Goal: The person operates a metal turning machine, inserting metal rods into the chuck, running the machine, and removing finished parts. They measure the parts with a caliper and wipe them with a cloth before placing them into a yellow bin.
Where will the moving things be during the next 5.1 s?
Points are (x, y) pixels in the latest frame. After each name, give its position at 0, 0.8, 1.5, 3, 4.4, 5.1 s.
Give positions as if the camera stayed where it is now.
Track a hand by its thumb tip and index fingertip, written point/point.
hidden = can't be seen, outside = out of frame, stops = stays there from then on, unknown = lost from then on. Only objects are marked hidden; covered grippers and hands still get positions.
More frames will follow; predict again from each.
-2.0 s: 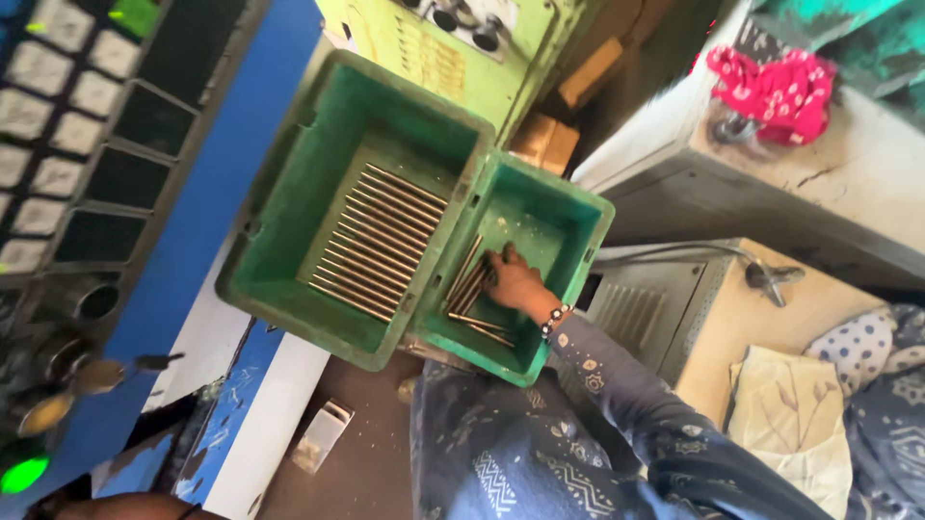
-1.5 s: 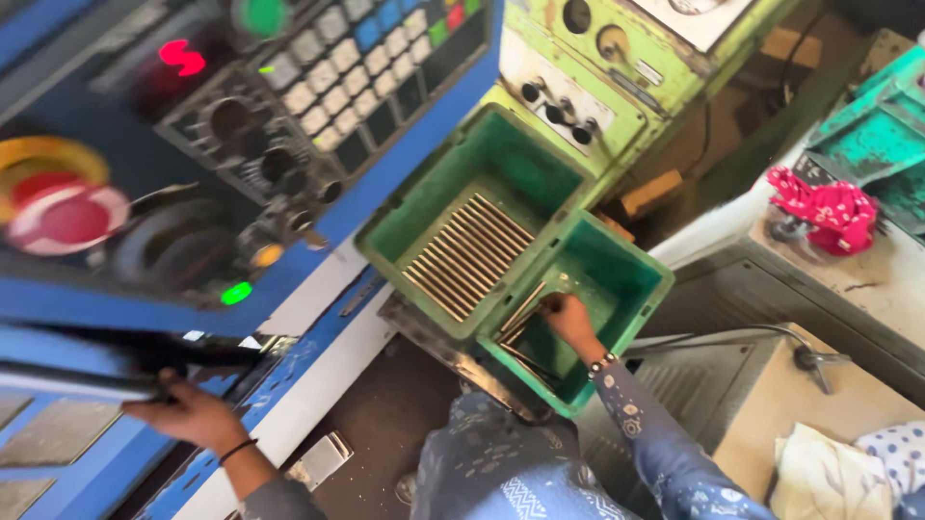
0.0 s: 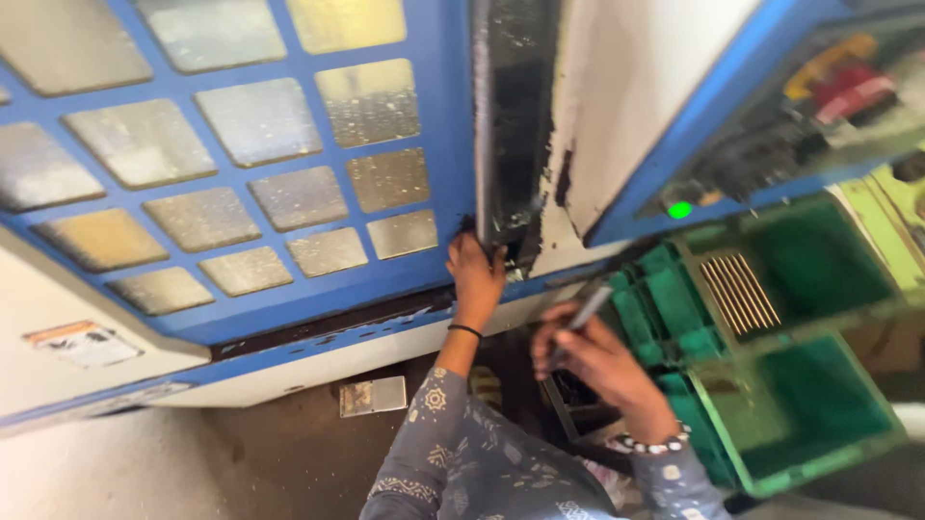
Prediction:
dull steel rod blank: (581, 319) (398, 278) (400, 270) (414, 256) (389, 261) (407, 251)
blue sliding machine door with windows: (275, 166) (276, 142) (298, 154) (314, 186) (305, 172) (304, 180)
left hand: (503, 250)/(475, 237) (509, 252)/(480, 237) (516, 245)/(495, 232) (514, 240)/(499, 216) (511, 248)/(496, 226) (516, 234)/(502, 231)
right hand: (564, 336)/(549, 319) (400, 294)/(394, 294) (394, 284)/(391, 283) (403, 265)/(404, 260) (379, 271)/(381, 270) (393, 259)/(392, 256)

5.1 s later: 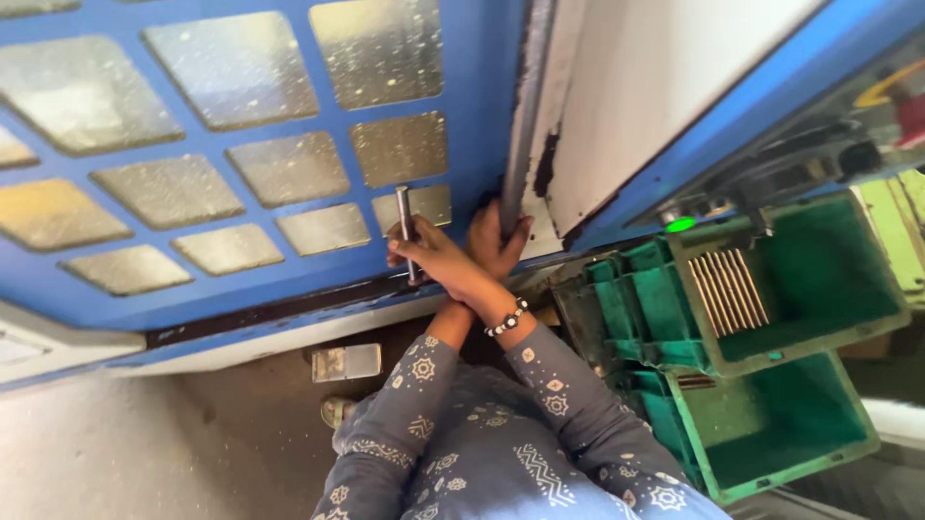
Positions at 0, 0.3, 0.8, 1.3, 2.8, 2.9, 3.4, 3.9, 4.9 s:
right hand: (391, 243)/(389, 238) (398, 246)/(393, 240) (401, 248)/(394, 240) (401, 246)/(395, 236) (412, 240)/(410, 229) stops

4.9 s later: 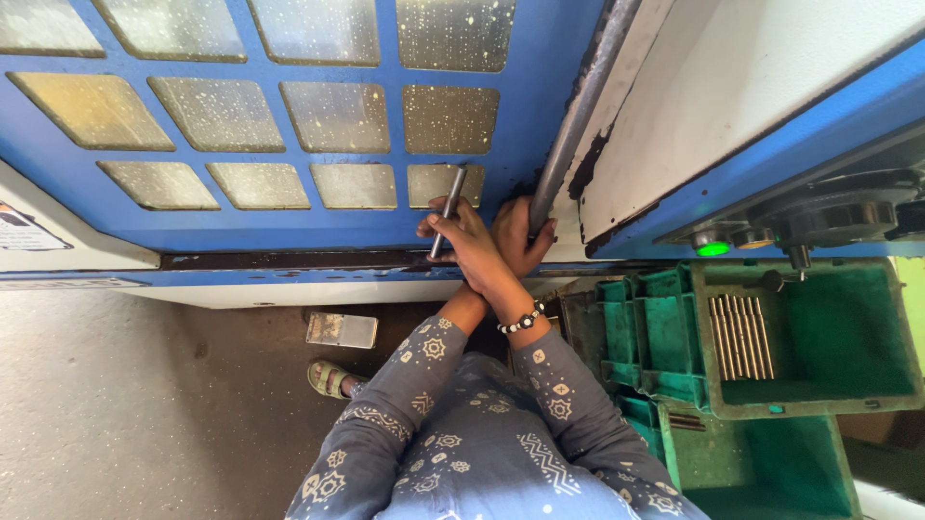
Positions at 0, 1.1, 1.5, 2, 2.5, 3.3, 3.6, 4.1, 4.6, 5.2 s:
dull steel rod blank: (448, 212) (444, 214) (443, 214) (440, 215) (440, 216) (447, 213) (451, 214) (461, 199) (467, 209) (452, 220)
blue sliding machine door with windows: (341, 95) (340, 97) (338, 98) (339, 99) (340, 98) (347, 123) (350, 124) (359, 128) (368, 122) (353, 102)
right hand: (432, 217)/(431, 207) (429, 220)/(428, 209) (428, 221)/(427, 210) (427, 223)/(426, 210) (427, 224)/(426, 210) (434, 219)/(434, 207) (438, 218)/(438, 207) (448, 202)/(449, 196) (452, 209)/(457, 199) (436, 227)/(437, 214)

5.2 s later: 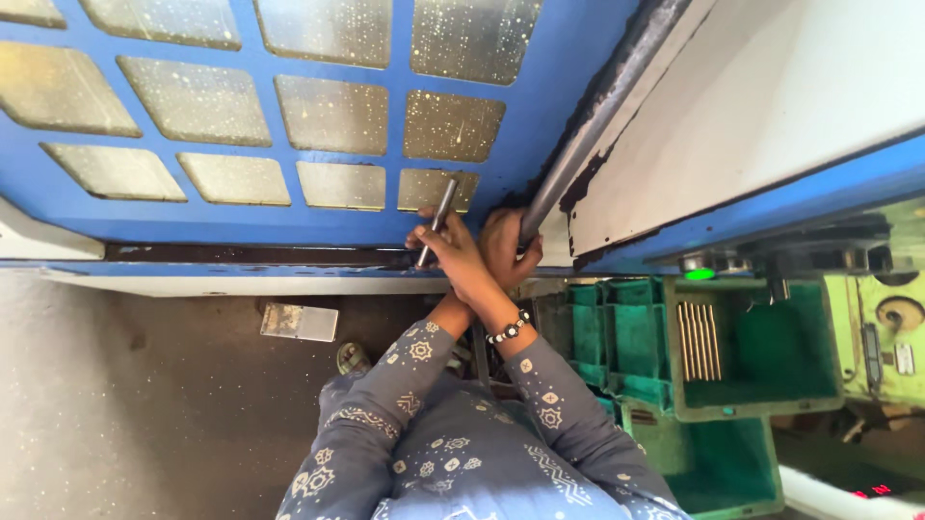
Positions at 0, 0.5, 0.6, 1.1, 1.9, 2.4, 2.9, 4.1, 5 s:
blue sliding machine door with windows: (340, 94) (332, 103) (330, 102) (322, 89) (326, 84) (330, 84) (326, 82) stops

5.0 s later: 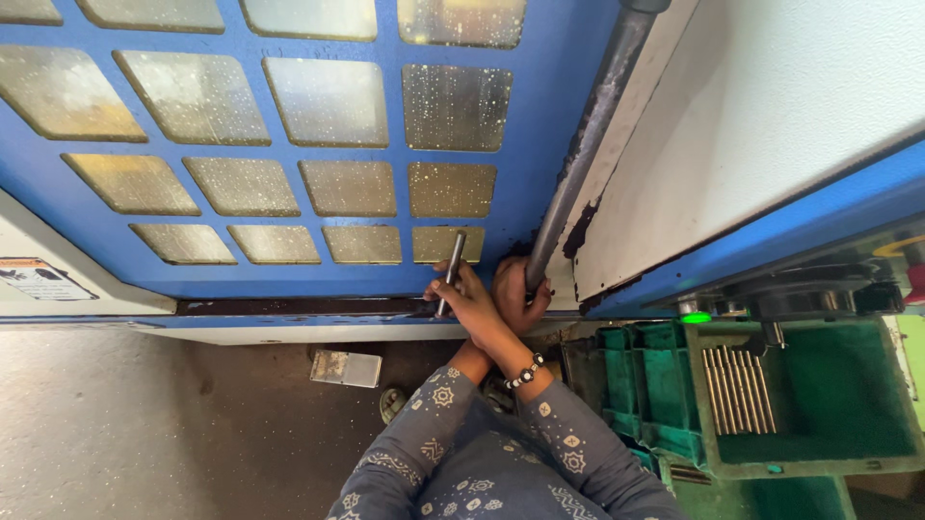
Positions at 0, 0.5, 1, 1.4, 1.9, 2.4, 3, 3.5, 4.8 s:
blue sliding machine door with windows: (344, 156) (344, 156) (343, 157) (342, 157) (342, 156) (342, 155) (342, 154) (343, 155) (365, 155)

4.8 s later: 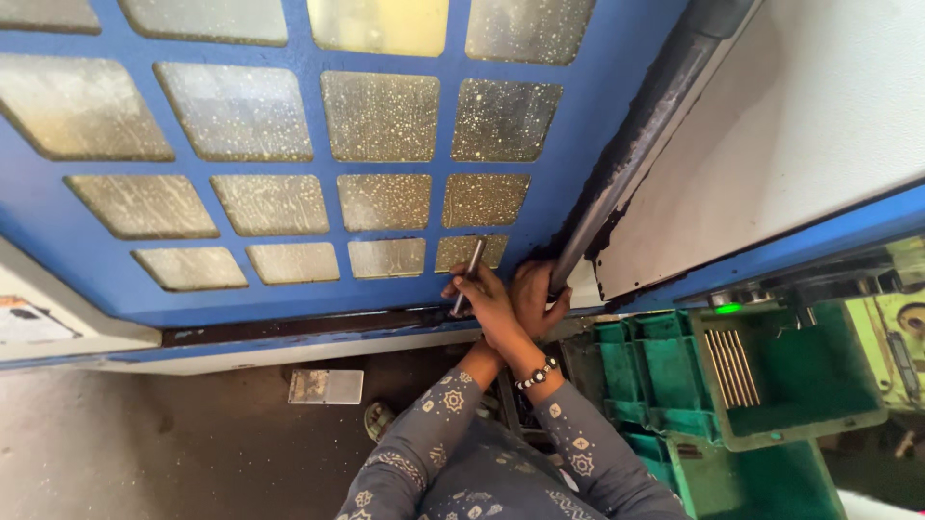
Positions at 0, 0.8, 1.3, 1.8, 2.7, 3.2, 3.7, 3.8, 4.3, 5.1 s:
dull steel rod blank: (468, 277) (456, 274) (452, 278) (457, 271) (603, 304) (605, 330) (431, 246) (397, 229) (353, 192) (363, 169)
blue sliding machine door with windows: (376, 168) (366, 179) (355, 185) (357, 179) (400, 149) (393, 150) (204, 129) (170, 124) (143, 146) (140, 158)
shiny machined steel rod: hidden hidden hidden hidden hidden hidden hidden hidden (355, 160) (378, 185)
left hand: (568, 292)/(556, 265) (564, 291)/(554, 275) (562, 286)/(549, 281) (569, 281)/(552, 263) (552, 291)/(539, 278) (526, 288)/(511, 276) (362, 273)/(358, 280) (334, 270)/(331, 283) (254, 263)/(253, 290) (252, 267)/(252, 290)
right hand: (459, 280)/(455, 274) (444, 280)/(440, 277) (440, 293)/(436, 290) (444, 283)/(439, 280) (603, 306)/(580, 304) (602, 306)/(592, 317) (429, 220)/(416, 223) (392, 196)/(381, 199) (391, 151)/(370, 151) (401, 159)/(383, 169)

